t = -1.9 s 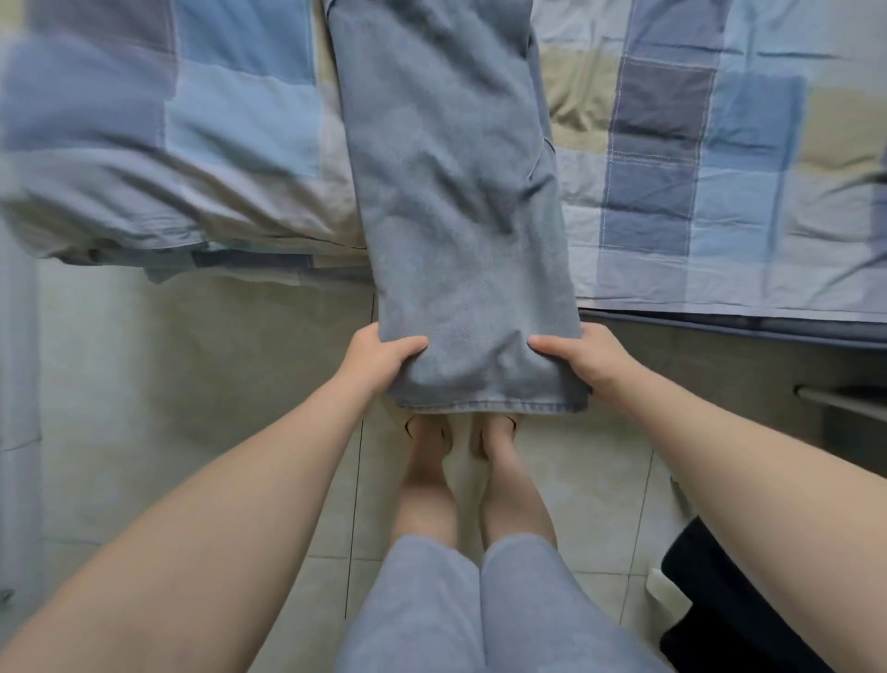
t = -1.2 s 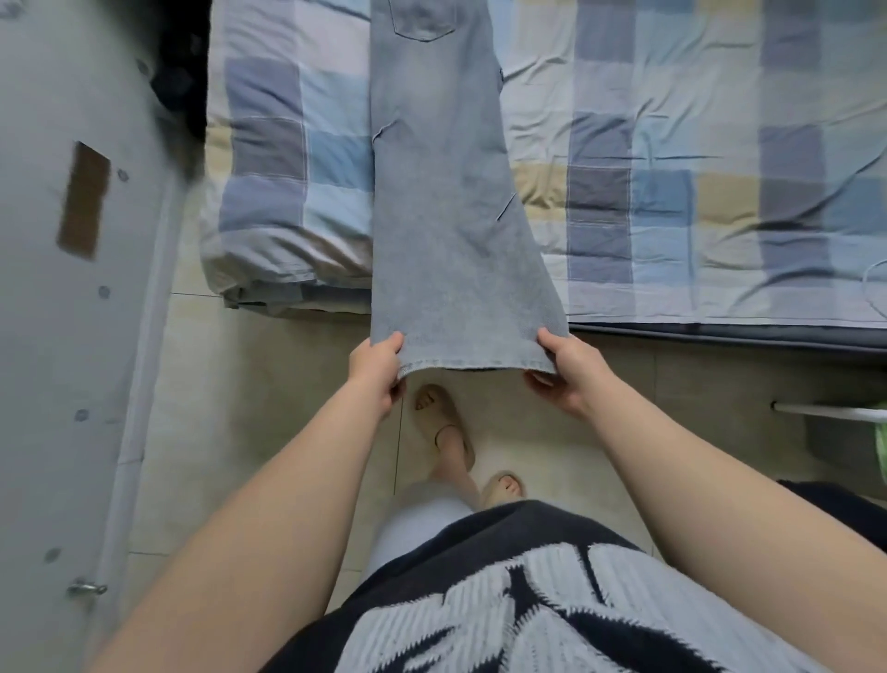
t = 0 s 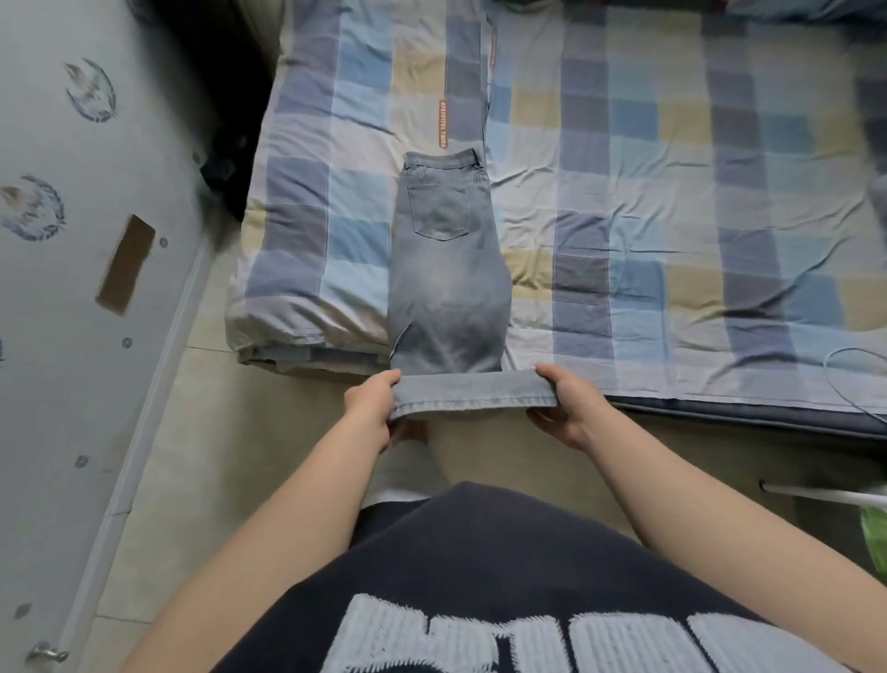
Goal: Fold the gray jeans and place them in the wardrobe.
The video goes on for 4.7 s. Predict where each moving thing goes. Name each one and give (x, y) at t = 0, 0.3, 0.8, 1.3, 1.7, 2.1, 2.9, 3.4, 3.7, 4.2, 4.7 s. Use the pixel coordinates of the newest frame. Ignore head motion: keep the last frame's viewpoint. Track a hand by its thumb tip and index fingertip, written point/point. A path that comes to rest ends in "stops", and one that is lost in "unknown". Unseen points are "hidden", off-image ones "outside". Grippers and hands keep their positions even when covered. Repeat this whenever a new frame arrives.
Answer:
gray jeans: (450, 298) (440, 221) (459, 199) (458, 228) (454, 224) (453, 226) (445, 279) (440, 226) (443, 224) (436, 243) (439, 251)
left hand: (403, 374)/(400, 382) (393, 240)/(396, 251) (409, 124)/(413, 130) (432, 176)/(435, 188) (444, 273)/(423, 260) (436, 286)/(394, 290) (421, 340)/(398, 362) (395, 264)/(395, 261) (390, 184)/(399, 202) (436, 258)/(418, 228) (415, 248)/(386, 259)
right hand: (531, 368)/(529, 376) (510, 224)/(509, 228) (503, 113)/(499, 120) (485, 174)/(476, 188) (496, 276)/(512, 276) (485, 291)/(490, 303) (485, 348)/(492, 353) (500, 253)/(499, 254) (488, 199)/(487, 197) (449, 246)/(453, 234) (470, 247)/(476, 251)

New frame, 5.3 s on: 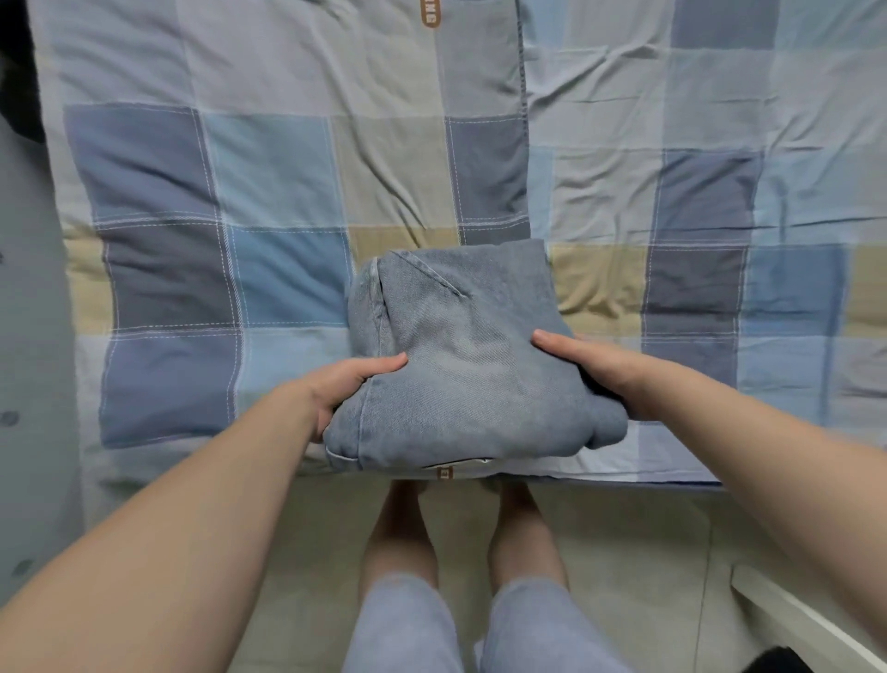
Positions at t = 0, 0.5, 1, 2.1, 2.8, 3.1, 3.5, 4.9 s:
gray jeans: (471, 358) (455, 474) outside hidden hidden hidden outside outside
left hand: (407, 368)/(418, 395) (362, 484)/(370, 480) outside/(691, 591) unknown
right hand: (533, 339)/(523, 357) (539, 503)/(527, 469) outside unknown

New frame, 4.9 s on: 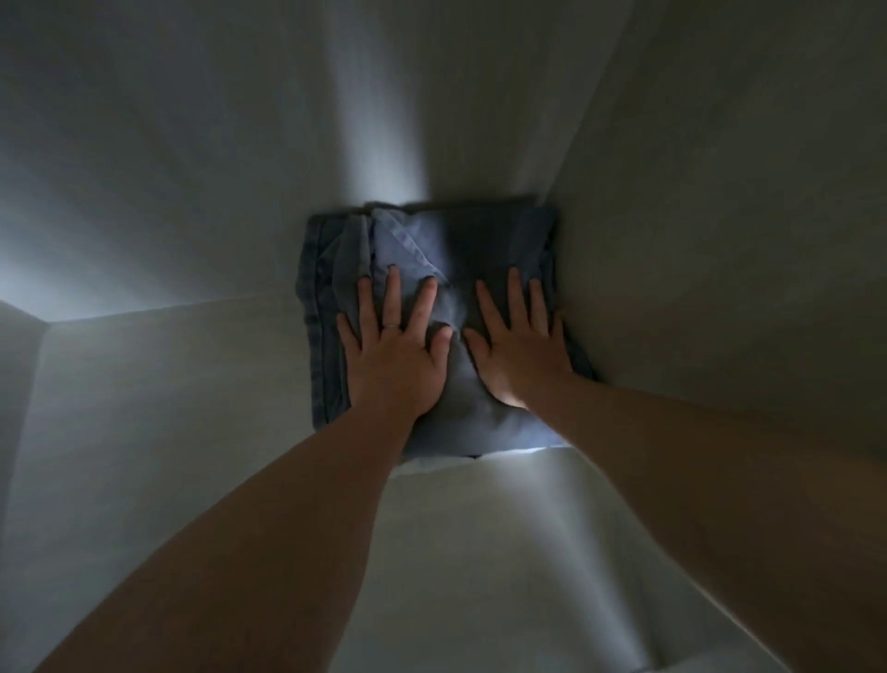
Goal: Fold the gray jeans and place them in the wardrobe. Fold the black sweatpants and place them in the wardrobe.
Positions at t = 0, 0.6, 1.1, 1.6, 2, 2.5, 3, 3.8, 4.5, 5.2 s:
gray jeans: (446, 330) (452, 355) (452, 355) (452, 355) (452, 355) hidden hidden hidden hidden hidden
left hand: (444, 327)/(426, 279) (463, 613)/(424, 535) outside unknown
right hand: (469, 326)/(484, 280) (519, 621)/(524, 526) outside unknown

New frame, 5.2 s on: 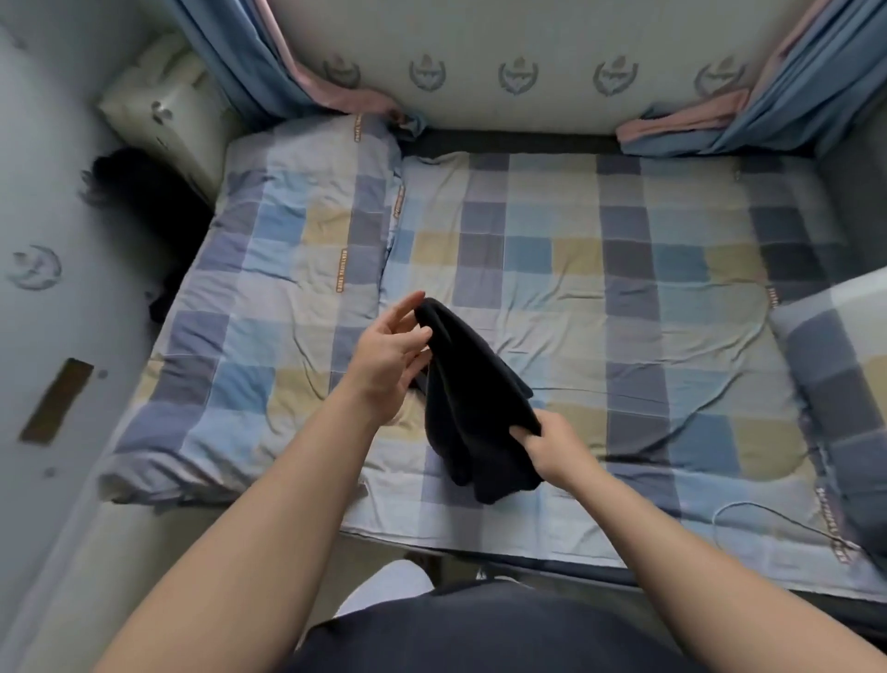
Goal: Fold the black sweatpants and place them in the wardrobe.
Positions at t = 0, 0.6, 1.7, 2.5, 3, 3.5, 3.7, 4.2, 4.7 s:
black sweatpants: (474, 409) (461, 396) (339, 380) (392, 387) (398, 383) (415, 386) (416, 407) (398, 421) (413, 391)
left hand: (429, 336)/(427, 297) (466, 397)/(467, 395) (247, 260)/(272, 278) (372, 339)/(389, 347) (371, 284)/(393, 291) (444, 395)/(436, 369) (426, 369)/(431, 363) (400, 334)/(414, 347) (437, 411)/(416, 389)
right hand: (513, 429)/(510, 438) (495, 327)/(488, 320) (437, 399)/(426, 409) (446, 328)/(438, 325) (418, 399)/(424, 403) (470, 308)/(463, 308) (452, 301)/(444, 304) (443, 423)/(427, 411) (478, 326)/(461, 323)

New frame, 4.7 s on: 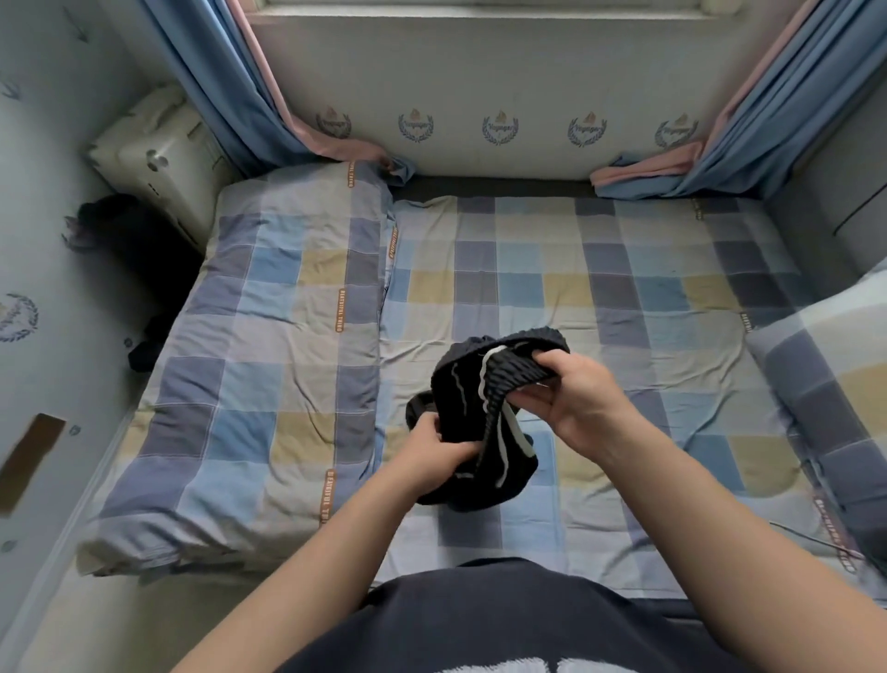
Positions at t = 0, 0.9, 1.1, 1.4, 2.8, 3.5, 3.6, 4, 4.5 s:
black sweatpants: (482, 423) (480, 440) (456, 462) (456, 467) (455, 466) (458, 433) (457, 432) (462, 347) (495, 16)
left hand: (488, 444)/(458, 423) (464, 382)/(480, 373) (456, 389)/(476, 390) (426, 400)/(456, 405) (343, 460)/(357, 452) (351, 412)/(354, 390) (364, 408)/(363, 392) (336, 254)/(322, 259) outside
right hand: (533, 357)/(517, 354) (539, 423)/(555, 396) (505, 421)/(502, 341) (485, 424)/(496, 410) (579, 433)/(571, 423) (586, 396)/(582, 396) (592, 391)/(594, 393) (618, 248)/(625, 253) outside

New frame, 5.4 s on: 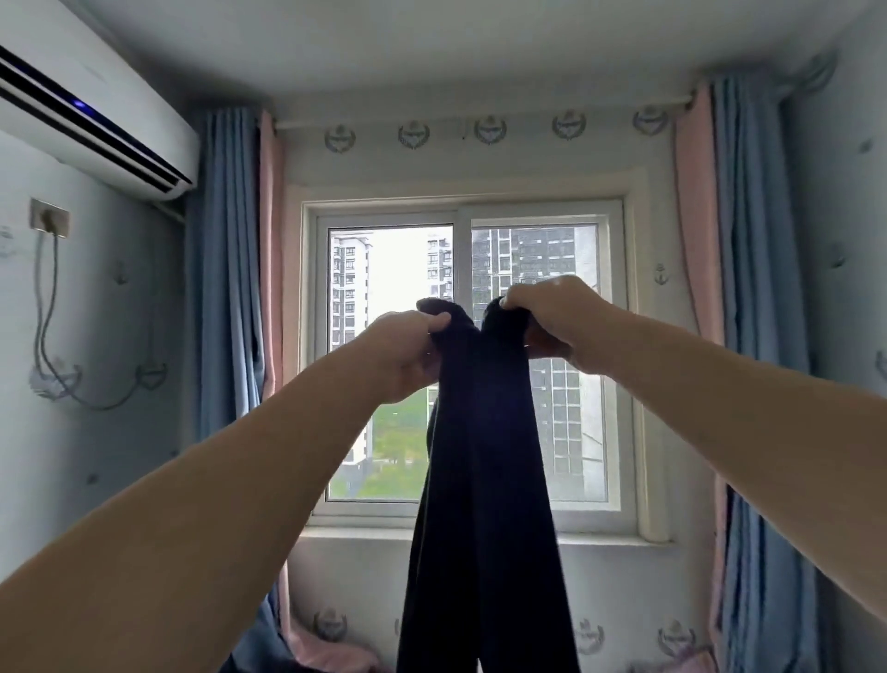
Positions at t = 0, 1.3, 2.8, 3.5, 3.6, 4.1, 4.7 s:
black sweatpants: (485, 506) (497, 521) (230, 583) hidden hidden outside outside
left hand: (449, 325)/(459, 325) (479, 380)/(469, 351) (89, 203)/(119, 201) unknown
right hand: (505, 310)/(505, 315) (524, 288)/(518, 310) (314, 146)/(360, 217) unknown

